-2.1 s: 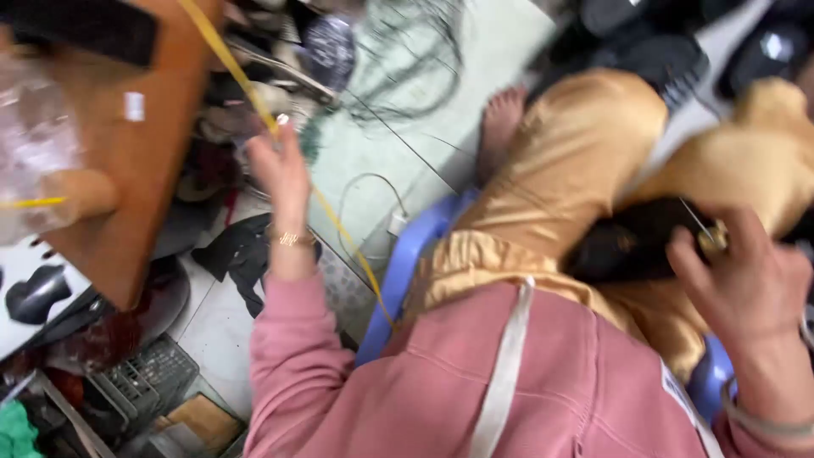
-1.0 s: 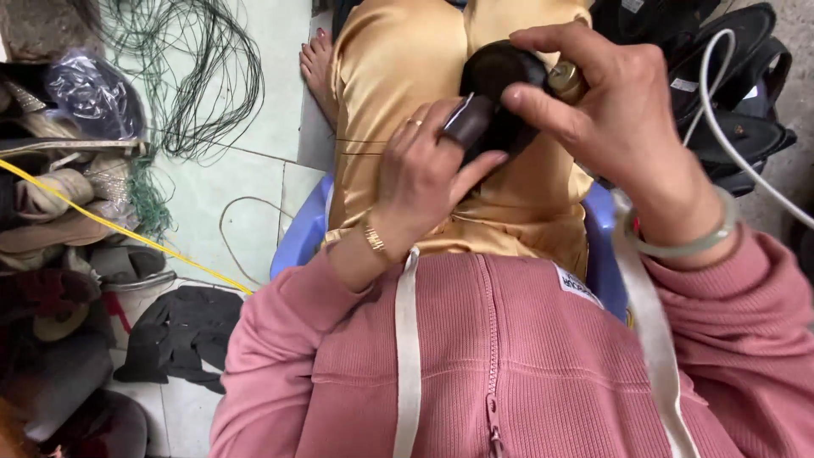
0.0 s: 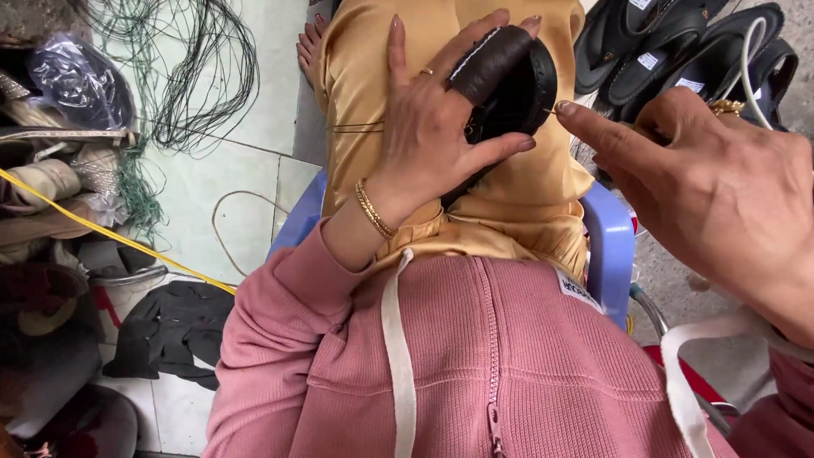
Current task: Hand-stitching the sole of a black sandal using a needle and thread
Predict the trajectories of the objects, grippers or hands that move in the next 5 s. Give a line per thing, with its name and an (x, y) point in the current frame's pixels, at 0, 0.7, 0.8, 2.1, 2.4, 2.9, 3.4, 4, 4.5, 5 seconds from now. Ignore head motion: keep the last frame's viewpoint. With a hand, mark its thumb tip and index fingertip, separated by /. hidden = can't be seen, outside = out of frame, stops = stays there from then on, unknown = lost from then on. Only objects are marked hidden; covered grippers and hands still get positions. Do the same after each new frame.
black sandal: (513, 102) (522, 107) (522, 109) (505, 122) (501, 120) (495, 119) (495, 119) (495, 119) (495, 119) (486, 152)
brass-handled stitching awl: (610, 127) (605, 115) hidden hidden (601, 141) hidden hidden hidden (669, 197) (630, 188)
black stitching thread: (356, 127) (356, 127) (356, 127) (359, 126) (355, 119) (444, 74) (399, 73) (562, 127) (449, 55) (377, 91)
left hand: (536, 145)/(516, 39) (548, 141)/(513, 86) (546, 143)/(529, 56) (504, 142)/(513, 89) (511, 134)/(488, 105) (412, 52)/(416, 40) (532, 231)/(529, 205) (454, 89)/(491, 66) (537, 118)/(510, 85) (11, 88)/(16, 97)
right hand: (609, 153)/(575, 104) (601, 121)/(557, 70) (579, 127)/(552, 75) (577, 153)/(540, 95) (632, 153)/(583, 104) (637, 196)/(604, 215) (558, 206)/(539, 222) (613, 104)/(627, 45) (618, 180)/(627, 214) (475, 78)/(517, 31)

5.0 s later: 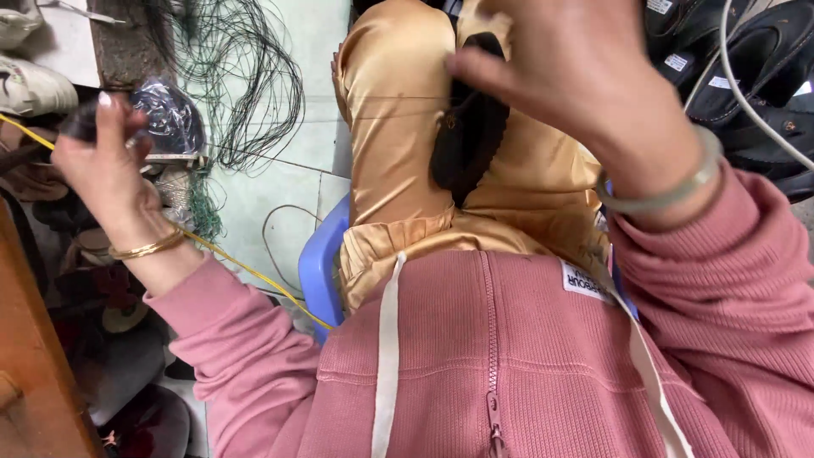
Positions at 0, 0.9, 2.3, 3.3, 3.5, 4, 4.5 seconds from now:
brass-handled stitching awl: (598, 141) (559, 143) (538, 142) hidden hidden (512, 189) hidden
black stitching thread: (394, 98) (386, 153) (353, 146) (360, 143) (416, 102) (385, 119) (509, 151)
left hand: (112, 94)/(115, 102) (379, 141)/(346, 95) (443, 137)/(439, 153) (458, 123)/(481, 93) (379, 82)/(349, 69) (488, 239)/(489, 212) (410, 177)/(433, 171)
right hand: (457, 62)/(492, 18) (548, 153)/(535, 120) (529, 153)/(545, 141) (604, 210)/(574, 194) (581, 169)/(580, 176) (507, 194)/(479, 169) (575, 96)/(570, 52)

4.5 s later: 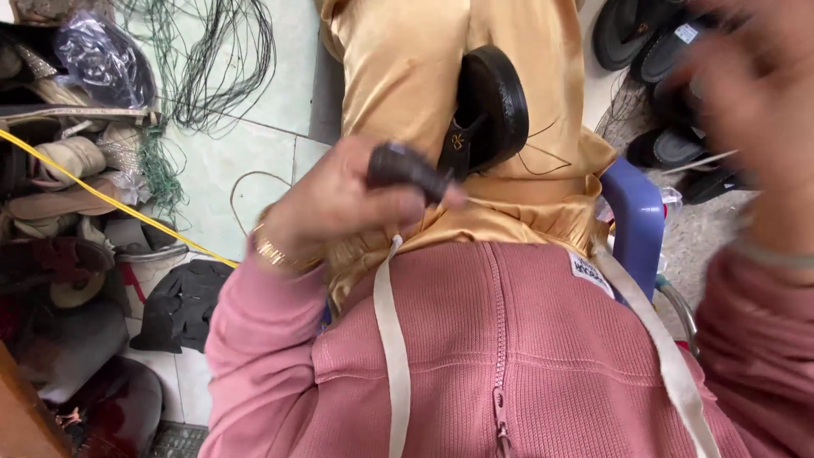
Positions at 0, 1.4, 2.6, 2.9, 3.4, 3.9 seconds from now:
brass-handled stitching awl: hidden (583, 132) (554, 136) (581, 137) (632, 140) hidden
black stitching thread: (541, 150) (352, 96) (368, 102) (371, 104) (420, 76) (557, 94)
left hand: (430, 184)/(452, 172) (511, 150)/(483, 53) (498, 170)/(493, 67) (514, 143)/(499, 117) (398, 70)/(355, 61) (471, 151)/(469, 84)
right hand: (620, 86)/(622, 32) (589, 144)/(536, 101) (575, 150)/(533, 100) (702, 135)/(660, 114) (580, 139)/(602, 137) (651, 110)/(644, 57)

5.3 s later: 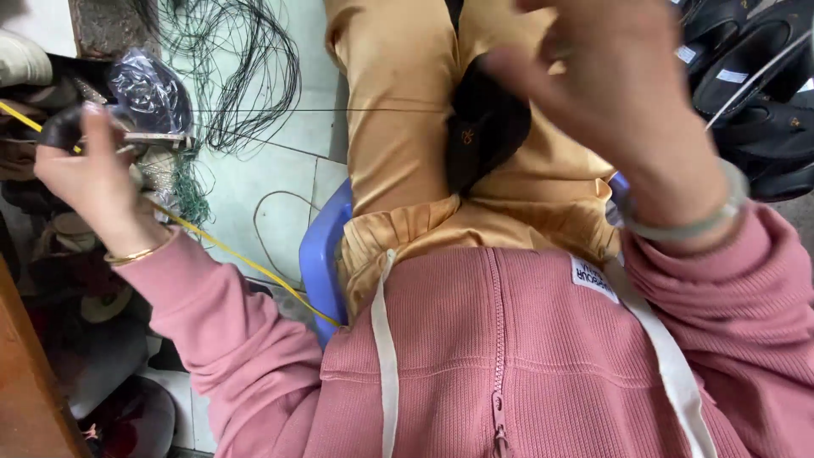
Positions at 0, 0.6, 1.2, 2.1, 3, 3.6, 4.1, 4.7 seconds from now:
black sandal: (488, 125) (507, 122) (490, 112) (523, 100) (485, 103) (500, 105) stops
brass-handled stitching awl: hidden (591, 148) (606, 130) (618, 136) (570, 150) (601, 160) (600, 154) hidden
black stitching thread: (369, 111) (389, 152) (413, 142) (385, 128) (383, 136) stops
left hand: (103, 108)/(91, 106) (304, 158)/(289, 152) (379, 140)/(359, 117) (537, 143)/(520, 60) (477, 191)/(486, 167) (493, 142)/(481, 140) (499, 147)/(488, 153) (492, 162)/(480, 168)
right hand: (508, 53)/(533, 23) (557, 127)/(559, 91) (587, 146)/(575, 107) (596, 152)/(569, 112) (564, 160)/(566, 130) (602, 173)/(579, 131) (600, 171)/(545, 135) (559, 147)/(542, 125)

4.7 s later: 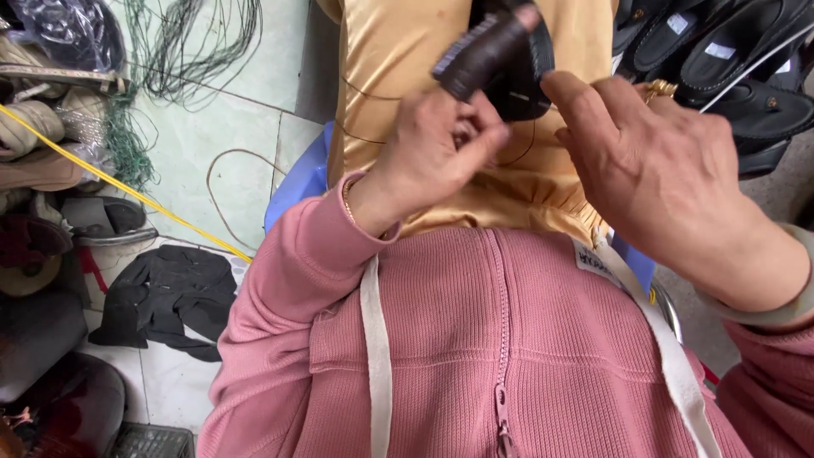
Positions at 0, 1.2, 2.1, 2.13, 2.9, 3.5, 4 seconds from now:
brass-handled stitching awl: hidden (689, 120) (624, 156) (623, 157) (656, 132) (688, 109) (515, 13)
black stitching thread: (369, 94) (417, 46) (395, 42) (397, 43) (561, 117) (424, 8) (365, 82)
left hand: (504, 130)/(489, 137) (375, 6)/(337, 13) (487, 136)/(462, 91) (500, 149)/(464, 103) (438, 175)/(446, 173) (511, 18)/(451, 35) (34, 55)/(20, 56)
right hand: (579, 116)/(564, 89) (633, 164)/(649, 131) (601, 170)/(565, 143) (597, 169)/(557, 142) (725, 35)/outside (631, 100)/(632, 139) (517, 43)/(547, 6)

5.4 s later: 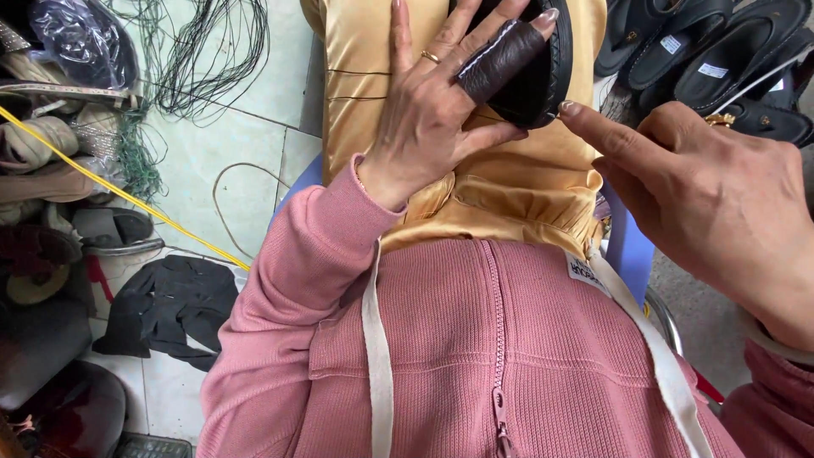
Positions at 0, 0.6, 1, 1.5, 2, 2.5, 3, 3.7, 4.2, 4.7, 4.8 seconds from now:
black sandal: (528, 70) (540, 61) (500, 66) (509, 68) (505, 67) (506, 78) stops
brass-handled stitching awl: (617, 137) (630, 126) (580, 146) (584, 145) (649, 160) (673, 193) (643, 128) hidden hidden (667, 125) (701, 133)
black stitching thread: (357, 85) (357, 85) (349, 101) (364, 93) (364, 101) (407, 34) (380, 101) (386, 43) (546, 165) (382, 48) (394, 50)
left hand: (536, 126)/(535, 29) (543, 120)/(554, 26) (504, 132)/(477, 119) (514, 135)/(510, 77) (532, 131)/(524, 105) (354, 3)/(316, 6) (520, 148)/(506, 108) (490, 232)/(498, 213) (432, 161)/(461, 153) outside outside
right hand: (609, 153)/(574, 102) (614, 149)/(583, 95) (563, 150)/(589, 135) (557, 142)/(563, 96) (709, 200)/(660, 155) (618, 215)/(619, 188) (621, 117)/(601, 127) (568, 211)/(524, 170) (600, 103)/(604, 75) (638, 110)/(622, 165) (667, 124)/(636, 165)

